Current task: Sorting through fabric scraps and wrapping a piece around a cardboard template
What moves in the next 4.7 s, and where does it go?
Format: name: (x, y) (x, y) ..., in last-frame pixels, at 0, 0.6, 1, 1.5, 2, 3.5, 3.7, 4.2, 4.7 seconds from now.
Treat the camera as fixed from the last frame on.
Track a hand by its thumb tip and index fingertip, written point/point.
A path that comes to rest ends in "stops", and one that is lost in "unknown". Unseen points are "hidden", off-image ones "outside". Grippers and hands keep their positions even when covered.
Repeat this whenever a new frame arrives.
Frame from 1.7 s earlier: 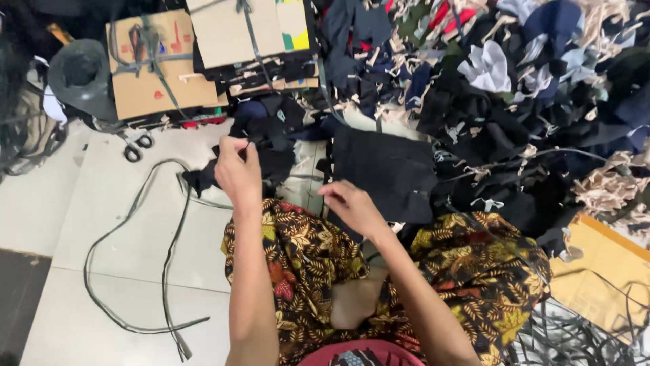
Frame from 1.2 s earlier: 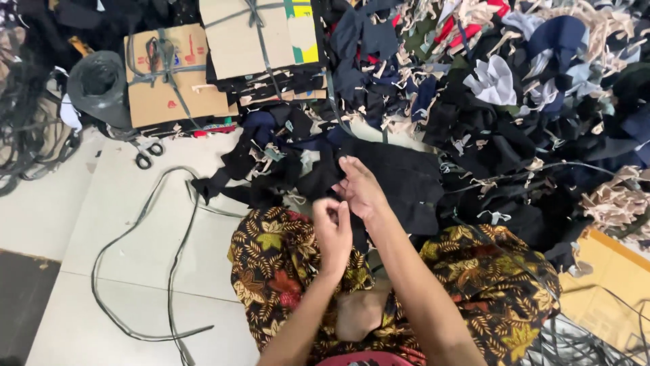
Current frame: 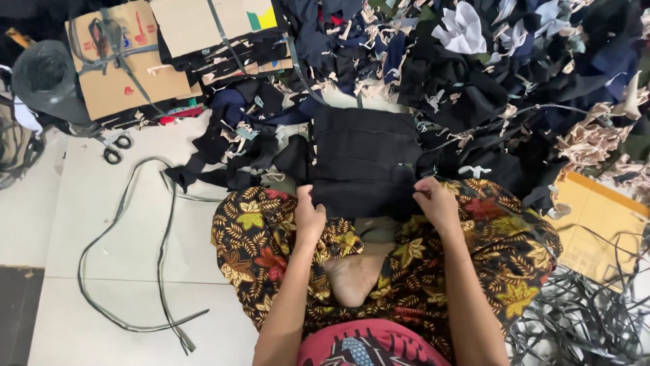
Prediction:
yellow cardboard template: (599, 226) (599, 226) (599, 226) (599, 226) (599, 226) (610, 225) (615, 224) outside outside
left hand: (318, 204)/(310, 184) (321, 206)/(318, 172) (306, 184)/(301, 168) (278, 157)/(273, 152) (346, 152)/(331, 121) (595, 232)/(594, 213) (583, 235)/(567, 215) (589, 204)/(598, 204) (582, 208)/(578, 199)
right hand: (414, 196)/(417, 187) (406, 193)/(411, 184) (379, 204)/(381, 194) (417, 194)/(412, 184) (349, 153)/(352, 128) (547, 250)/(547, 261) (569, 239)/(550, 242) (581, 236)/(569, 244) (569, 233)/(562, 230)

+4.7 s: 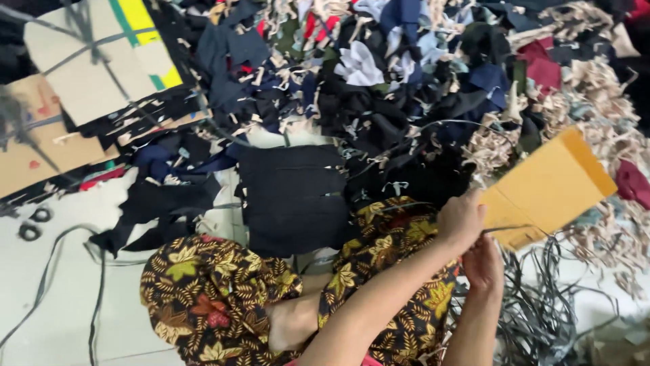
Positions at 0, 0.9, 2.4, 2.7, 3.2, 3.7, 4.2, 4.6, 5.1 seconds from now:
yellow cardboard template: (543, 190) (292, 198) (285, 197) stops
black fabric strip: hidden (184, 200) (184, 200) (182, 201) (159, 195) (217, 185) (292, 168) (292, 166) (278, 171)
left hand: (484, 207)/(480, 199) (261, 231)/(250, 227) (218, 213)/(223, 210) (237, 223)/(238, 215) (192, 190)/(196, 192) (190, 183)/(201, 183) (256, 175)/(241, 158) (247, 183)/(244, 155) (254, 186)/(249, 170)
right hand: (484, 231)/(477, 229) (339, 195)/(344, 173) (225, 194)/(219, 190) (215, 194)/(220, 185) (202, 178)/(204, 177) (246, 171)/(246, 167) (345, 155)/(346, 152) (342, 151)/(341, 148) (307, 162)/(302, 153)

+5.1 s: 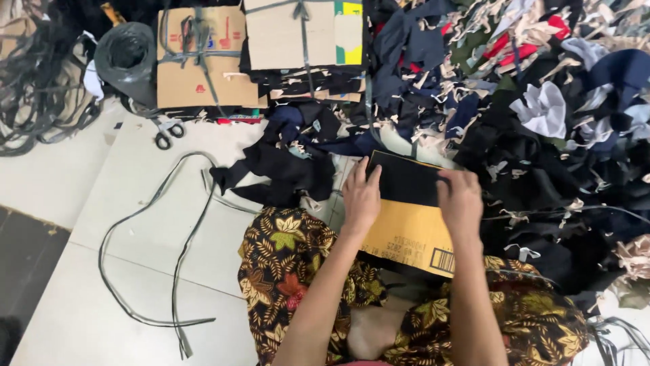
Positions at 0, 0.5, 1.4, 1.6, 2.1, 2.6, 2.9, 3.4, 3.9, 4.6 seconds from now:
black fabric strip: (408, 181) (423, 184) stops
tapered black fabric strip: (291, 178) (293, 180) (314, 180) (338, 182) (427, 231) (428, 232) (427, 230) (429, 223) (428, 226) (418, 229)
left hand: (375, 185)/(378, 167) (308, 197)/(310, 197) (347, 184)/(344, 182) (358, 180)/(350, 190) (366, 200)/(369, 190) (382, 218)/(379, 214) (367, 207)/(369, 199) (363, 207)/(373, 188) (362, 210)/(371, 190) (374, 212)/(374, 200)
right hand: (441, 185)/(442, 175) (314, 183)/(323, 169) (354, 180)/(349, 181) (376, 190)/(375, 192) (486, 249)/(485, 248) (477, 229)/(490, 233) (478, 240)/(497, 231) (481, 227)/(487, 213) (473, 230)/(478, 215) (463, 228)/(454, 220)

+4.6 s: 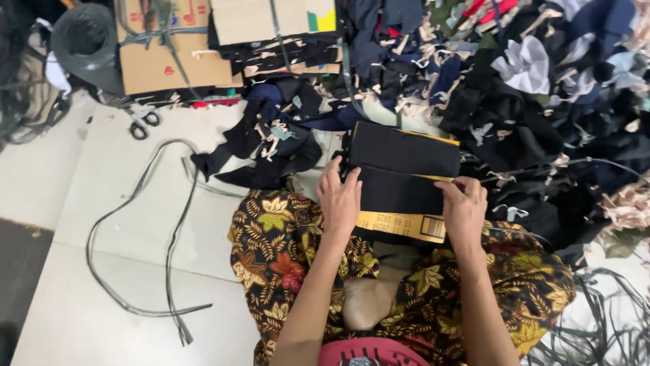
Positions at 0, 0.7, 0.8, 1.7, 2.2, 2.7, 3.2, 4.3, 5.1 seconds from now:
black fabric strip: (297, 161) (315, 166) (320, 169) (351, 130) (408, 219) (428, 240) (395, 215) stops
left hand: (359, 183)/(358, 171) (319, 165)/(319, 167) (317, 168)/(318, 166) (296, 150)/(297, 148) (384, 207)/(387, 203) (415, 217)/(416, 202) (356, 199)/(342, 181) (351, 212)/(343, 182) (342, 211)/(332, 183)
right hand: (448, 192)/(438, 185) (329, 151)/(327, 157) (316, 149)/(324, 154) (377, 126)/(351, 129) (429, 220)/(425, 210) (408, 240)/(407, 220) (435, 226)/(434, 207) (453, 189)/(441, 180) (425, 231)/(424, 218)

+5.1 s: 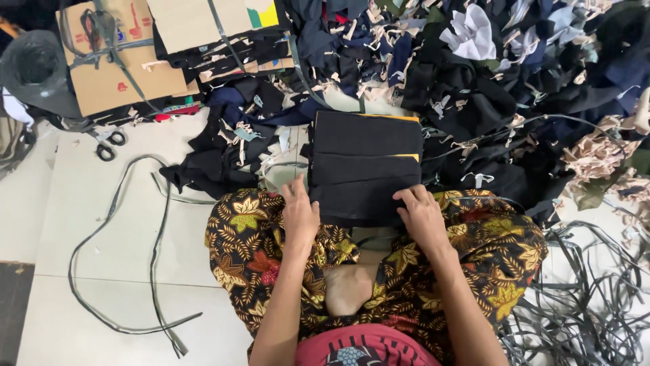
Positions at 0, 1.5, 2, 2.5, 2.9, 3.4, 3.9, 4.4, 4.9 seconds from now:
black fabric strip: (361, 199) (376, 202) stops
left hand: (314, 203)/(300, 176) (374, 173)/(368, 154) (377, 175)/(370, 152) (374, 169)/(366, 147) (369, 163)/(357, 137) (369, 163)/(355, 136) (369, 163)/(356, 137) (380, 98)/(381, 95) (376, 78)/(375, 83)
right hand: (400, 211)/(397, 198) (427, 149)/(430, 145) (415, 135)/(424, 137) (420, 135)/(432, 125) (382, 154)/(397, 130) (384, 154)/(397, 131) (384, 154)/(397, 130) (386, 70)/(379, 61) (397, 76)/(396, 65)

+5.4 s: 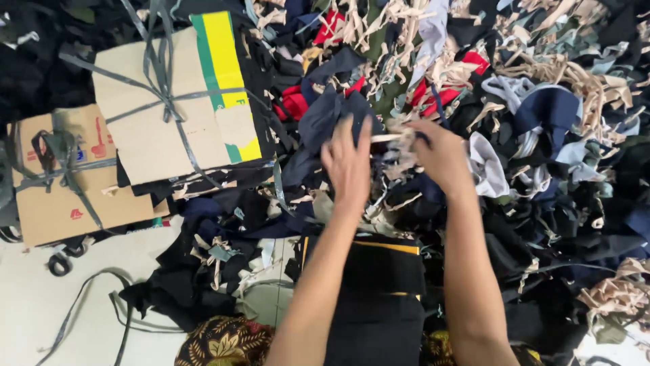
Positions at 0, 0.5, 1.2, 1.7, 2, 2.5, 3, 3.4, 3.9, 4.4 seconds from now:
bunch of beige and dark scraps: (398, 147) (428, 132) (364, 131) (402, 163) (415, 198) (355, 283) (354, 288) (359, 285) (368, 298) (373, 292)
slate blue fabric scrap: (330, 120) (303, 100) (292, 113) (297, 130) stops
bunch of dark and pale blue scraps: hidden hidden hidden hidden hidden (392, 193) (392, 193) (392, 193) (392, 193) (388, 159)
left hand: (363, 140)/(368, 119) (305, 118)/(297, 105) (330, 151)/(333, 141) (375, 179)/(367, 158) (353, 171)/(412, 176) (337, 270)/(335, 259) (337, 296)/(316, 266) (343, 281)/(346, 259) (357, 281)/(360, 272) (371, 205)/(376, 200)
right hand: (417, 140)/(406, 124) (455, 129)/(455, 119) (373, 155)/(367, 139) (413, 164)/(425, 147) (439, 192)/(445, 175) (380, 281)/(384, 260) (382, 284)/(378, 279) (372, 299)/(365, 290) (382, 295)/(369, 281) (407, 166)/(398, 145)

